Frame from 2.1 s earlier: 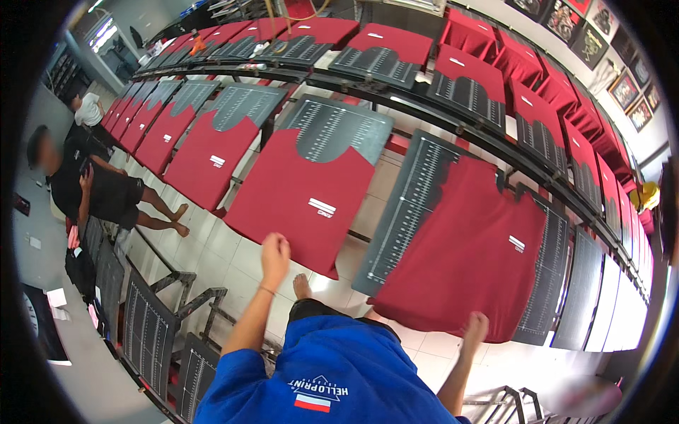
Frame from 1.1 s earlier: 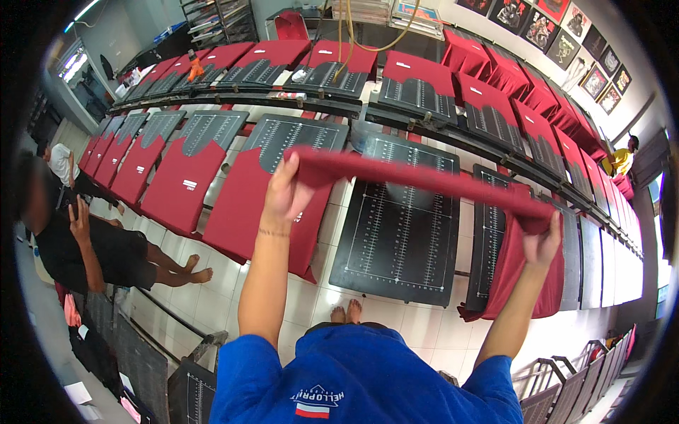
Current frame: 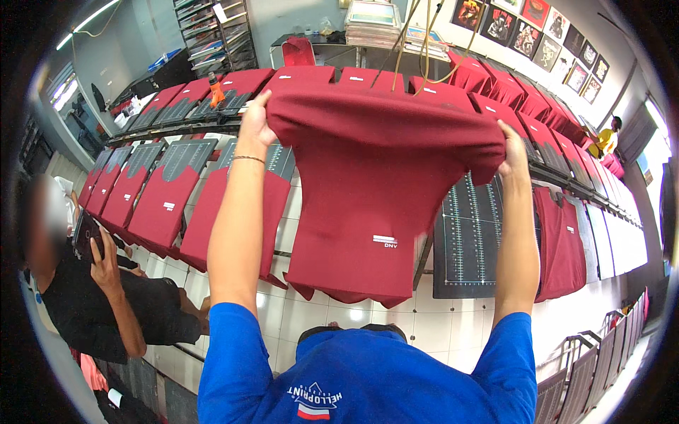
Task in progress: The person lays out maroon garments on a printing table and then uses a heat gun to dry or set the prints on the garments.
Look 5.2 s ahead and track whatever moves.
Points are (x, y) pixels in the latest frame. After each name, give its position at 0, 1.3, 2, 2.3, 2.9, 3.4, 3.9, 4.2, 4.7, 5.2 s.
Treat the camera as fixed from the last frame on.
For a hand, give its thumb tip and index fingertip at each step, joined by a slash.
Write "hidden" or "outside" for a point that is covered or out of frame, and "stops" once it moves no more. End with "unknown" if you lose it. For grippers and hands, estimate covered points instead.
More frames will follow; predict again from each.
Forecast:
maroon printed shirt panel: (377, 148) (355, 249) (344, 250) (327, 223) (216, 183) (178, 169) (229, 236) (238, 233) (244, 231) (166, 202)
left hand: (271, 90)/(285, 85) (279, 292)/(275, 286) (265, 294)/(275, 290) (223, 228)/(235, 217) (137, 141)/(145, 129) (117, 161)/(127, 148) (173, 263)/(176, 260) (177, 275)/(180, 273) (191, 251)/(205, 257) (105, 204)/(113, 192)
right hand: (499, 120)/(486, 117) (417, 313)/(424, 313) (421, 314)/(416, 308) (479, 251)/(475, 233) (338, 119)/(358, 116) (265, 140)/(269, 139) (280, 289)/(283, 283) (286, 310)/(294, 310) (282, 282)/(284, 282) (272, 227)/(288, 190)

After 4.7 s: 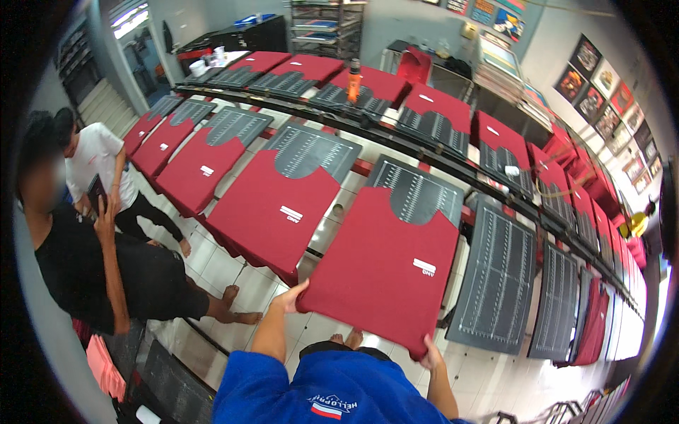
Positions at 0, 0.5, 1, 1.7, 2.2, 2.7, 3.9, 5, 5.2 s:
maroon printed shirt panel: (382, 270) (372, 257) (290, 181) (245, 218) (265, 219) (267, 209) (161, 139) (194, 169) (198, 167)
left hand: (310, 281)/(320, 288) (223, 221)/(241, 200) (204, 113)/(214, 108) (183, 221)/(190, 216) (198, 238)/(198, 235) (209, 219)/(222, 233) (129, 102)/(135, 98) (156, 176)/(159, 171) (162, 165)/(172, 176)
right hand: (426, 335)/(416, 331) (522, 320)/(527, 284) (429, 158)/(419, 154) (299, 283)/(299, 278) (303, 307)/(316, 309) (303, 271)/(292, 272) (191, 100)/(194, 97) (205, 217)/(221, 224) (213, 188)/(214, 198)

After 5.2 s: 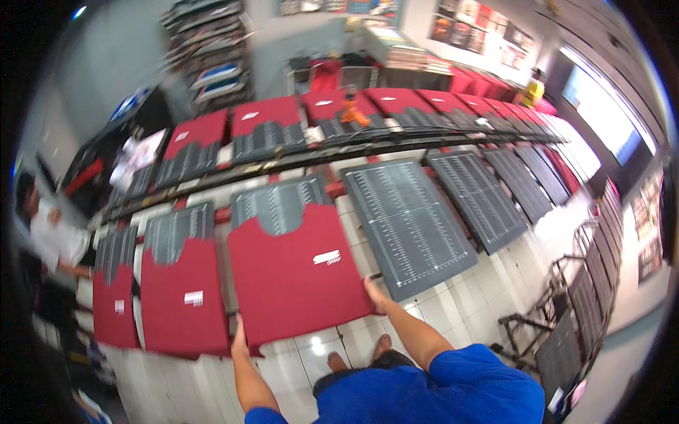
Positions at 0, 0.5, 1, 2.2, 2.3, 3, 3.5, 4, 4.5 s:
maroon printed shirt panel: (297, 276) (359, 284) (558, 253) (614, 183) (609, 178) (593, 165) (572, 179) stops
left hand: (237, 313)/(251, 315) (267, 282)/(261, 271) (506, 188)/(496, 177) (597, 163)/(592, 156) (594, 156)/(591, 152) (592, 160)/(587, 156) (578, 201)/(576, 200) (575, 198)/(574, 198) (575, 195)/(575, 197)
right hand: (367, 274)/(351, 287) (423, 281)/(405, 280) (592, 284)/(591, 276) (633, 206)/(633, 204) (627, 188)/(625, 187) (603, 169)/(601, 168) (588, 196)/(585, 196) stops

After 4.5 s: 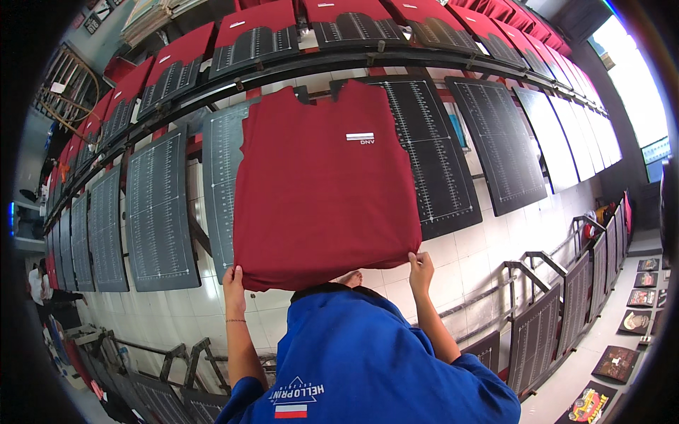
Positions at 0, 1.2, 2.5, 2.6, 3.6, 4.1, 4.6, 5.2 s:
left hand: (237, 265)/(243, 269) (253, 212)/(253, 212) (238, 251)/(234, 247) (240, 251)/(236, 248) (561, 211)/(559, 212) (602, 213)/(600, 213) (601, 185)/(599, 186) (622, 189)/(621, 190)
right hand: (411, 254)/(414, 259) (405, 202)/(401, 199) (401, 214)/(402, 214) (399, 218)/(401, 220) (557, 248)/(552, 250) (577, 234)/(573, 237) (612, 196)/(609, 197) (616, 199)/(615, 200)

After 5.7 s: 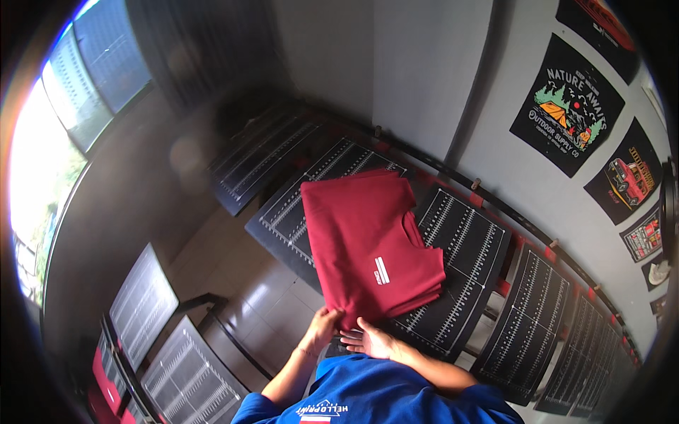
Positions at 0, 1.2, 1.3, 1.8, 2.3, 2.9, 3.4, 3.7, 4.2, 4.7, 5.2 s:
folded stack of maroon shirt panels: (369, 244) (539, 421) outside hidden hidden hidden hidden hidden hidden hidden hidden
left hand: (339, 307)/(343, 304) (596, 361)/(592, 357) (598, 387)/(594, 384) unknown
right hand: (360, 319)/(347, 324) outside unknown

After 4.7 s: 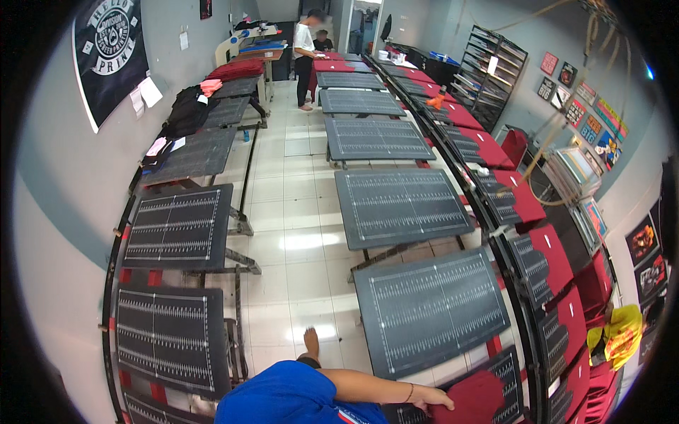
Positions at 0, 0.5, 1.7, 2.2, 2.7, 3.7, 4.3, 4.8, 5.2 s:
maroon printed shirt panel: (330, 66) (330, 66) (330, 66) (330, 66) (330, 66) (322, 62) (336, 47) (362, 51) (345, 77)
folded stack of maroon shirt panels: (469, 400) (389, 206) (294, 61) (332, 55) (346, 93) (338, 65) (338, 65) (338, 65) hidden
left hand: (449, 406)/(451, 407) (322, 182)/(332, 194) (263, 66)/(267, 70) (316, 44)/(320, 48) (320, 69)/(320, 71) (308, 55)/(310, 57) (334, 27)/(337, 28) (347, 31)/(349, 31) (326, 68)/(328, 67)
right hand: (487, 402)/(493, 399) (508, 194)/(520, 192) (334, 50)/(338, 52) (352, 51)/(359, 54) (333, 90)/(338, 90) (315, 71)/(314, 75) (349, 37)/(352, 38) (367, 46)/(373, 50) (337, 93)/(339, 96)

